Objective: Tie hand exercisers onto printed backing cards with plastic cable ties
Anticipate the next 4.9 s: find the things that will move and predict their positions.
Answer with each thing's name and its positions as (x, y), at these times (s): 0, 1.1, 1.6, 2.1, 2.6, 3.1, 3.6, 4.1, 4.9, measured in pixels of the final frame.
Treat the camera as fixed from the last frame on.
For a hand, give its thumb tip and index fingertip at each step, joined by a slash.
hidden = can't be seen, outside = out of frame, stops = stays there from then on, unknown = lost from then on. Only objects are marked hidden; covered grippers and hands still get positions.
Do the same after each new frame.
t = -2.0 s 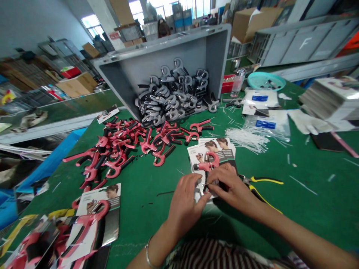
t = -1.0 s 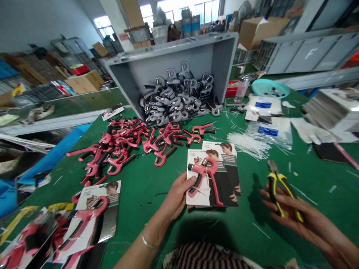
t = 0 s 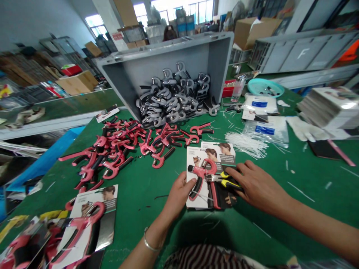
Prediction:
pink and black hand exerciser: (204, 173) (175, 158) (140, 184) (89, 220) stops
printed backing card: (204, 179) (172, 156) (138, 181) (95, 213) stops
yellow and black cutting pliers: (225, 180) (211, 199) (257, 191) (262, 189) stops
printed backing card: (224, 163) (224, 163) (224, 163) (224, 163) (216, 164) (214, 171) (196, 166) (188, 173) (186, 163)
white plastic cable tie: hidden hidden hidden hidden (242, 141) (215, 165) (217, 151) (201, 159) (199, 158)
left hand: (197, 178)/(197, 175) (174, 175)/(173, 174) unknown
right hand: (233, 186)/(226, 174) (207, 203)/(206, 186) (249, 201)/(250, 190) (248, 150)/(247, 151) (247, 142)/(244, 143) (221, 169)/(221, 171) (216, 150)/(217, 153) (196, 163)/(195, 165) (196, 161)/(194, 161)

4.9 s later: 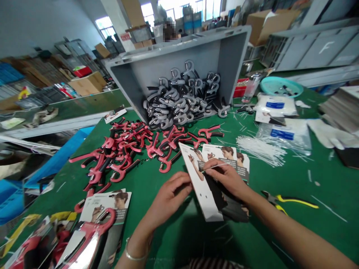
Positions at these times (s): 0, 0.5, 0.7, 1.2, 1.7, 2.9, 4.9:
printed backing card: (203, 182) (206, 181) (209, 182) (211, 180) (209, 180) (211, 187) hidden
white plastic cable tie: (212, 167) (214, 170) (215, 171) (218, 174) (211, 171) hidden (223, 174)
left hand: (192, 188)/(200, 182) (199, 184)/(202, 179) (198, 184)/(203, 179) (198, 179)/(202, 176) (201, 181)/(205, 173) (200, 190)/(204, 188) unknown
right hand: (208, 171)/(206, 171) (210, 173)/(207, 173) (211, 174)/(208, 174) (213, 174)/(205, 174) (210, 177)/(204, 173) (208, 181)/(202, 177) (229, 178)/(226, 178)

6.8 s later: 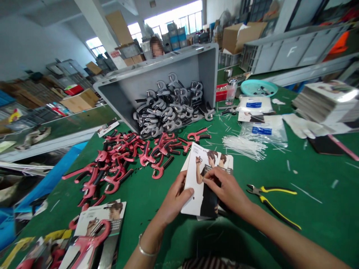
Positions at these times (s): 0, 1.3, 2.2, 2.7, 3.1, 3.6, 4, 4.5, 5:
printed backing card: (201, 183) (207, 182) (224, 179) (224, 179) (223, 182) (214, 193) (218, 211) (215, 208) (221, 212)
white plastic cable tie: hidden (255, 172) (216, 225) (242, 201) (254, 193) (275, 210) (233, 209) (221, 205) (210, 170)
left hand: (194, 189)/(193, 173) (199, 196)/(196, 186) (213, 227)/(216, 229) (212, 214)/(212, 211) (214, 201)/(211, 195) (194, 198)/(192, 188) (199, 203)/(199, 191) (197, 200)/(197, 184) (189, 186)/(191, 183)
right hand: (205, 180)/(206, 181) (246, 157)/(247, 161) (221, 226)/(222, 229) (236, 208)/(233, 211) (247, 197)/(241, 196) (241, 216)/(237, 215) (215, 198)/(206, 195) (208, 195)/(201, 194) (200, 181)/(200, 182)

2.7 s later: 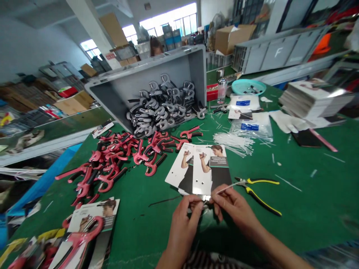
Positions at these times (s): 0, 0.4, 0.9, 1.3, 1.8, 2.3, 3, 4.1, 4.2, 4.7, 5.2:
printed backing card: (211, 172) (209, 174) (198, 184) (200, 200) (195, 197) (199, 199) (193, 199) (190, 204) (189, 204) (187, 212) (179, 209)
white plastic cable tie: (224, 189) (236, 182) (249, 192) (214, 193) (204, 191) (196, 161) (196, 182) (181, 183) (181, 183) (184, 192) (182, 189)
left hand: (197, 203)/(198, 201) (198, 190)/(197, 186) (179, 187)/(179, 180) (183, 191)/(185, 181) (181, 188)/(184, 175) (175, 177)/(178, 175) (168, 190)/(173, 189) (179, 197)/(182, 192) (177, 196)/(178, 191) (182, 203)/(181, 196) (174, 187)/(174, 180)
right hand: (217, 195)/(216, 199) (229, 186)/(225, 186) (220, 200)/(217, 200) (197, 186)/(190, 184) (191, 184)/(185, 183) (185, 171)/(185, 173) (176, 171)/(180, 173) (180, 180)/(179, 184) (180, 184)/(180, 185) (184, 199)/(182, 190) (178, 196)/(178, 196)

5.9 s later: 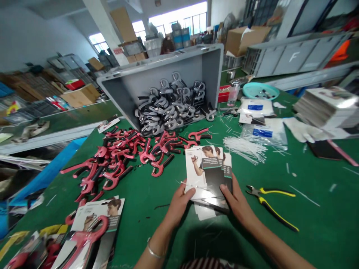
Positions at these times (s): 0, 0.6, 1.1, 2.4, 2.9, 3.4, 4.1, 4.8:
printed backing card: (206, 178) (212, 184) stops
white plastic cable tie: (190, 186) (213, 194) hidden hidden hidden hidden hidden hidden
pink and black hand exerciser: (159, 167) (159, 167) (167, 177) (210, 174) (210, 177) (210, 177) (210, 177) (208, 180)
right hand: (224, 182)/(228, 170) (240, 186)/(238, 173) (230, 186)/(227, 180) (212, 180)/(210, 182) (213, 178)/(213, 182) (213, 181)/(211, 183) (213, 174)/(209, 173) (216, 208)/(214, 206)

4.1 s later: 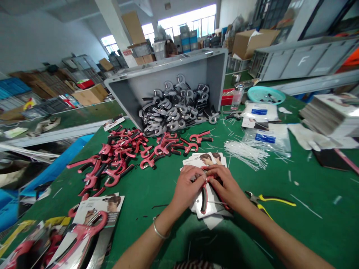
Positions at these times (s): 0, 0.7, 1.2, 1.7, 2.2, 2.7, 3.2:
left hand: (205, 177)/(206, 180) (200, 207)/(195, 205) (198, 203)/(200, 199) (198, 198)/(202, 198) (201, 200)/(204, 201) (201, 203)/(202, 206) (194, 203)/(195, 197)
right hand: (210, 178)/(206, 176) (210, 212)/(208, 209) (208, 206)/(205, 206) (209, 200)/(209, 202) (207, 199)/(210, 202) (204, 202)/(201, 200) (204, 203)/(204, 206)

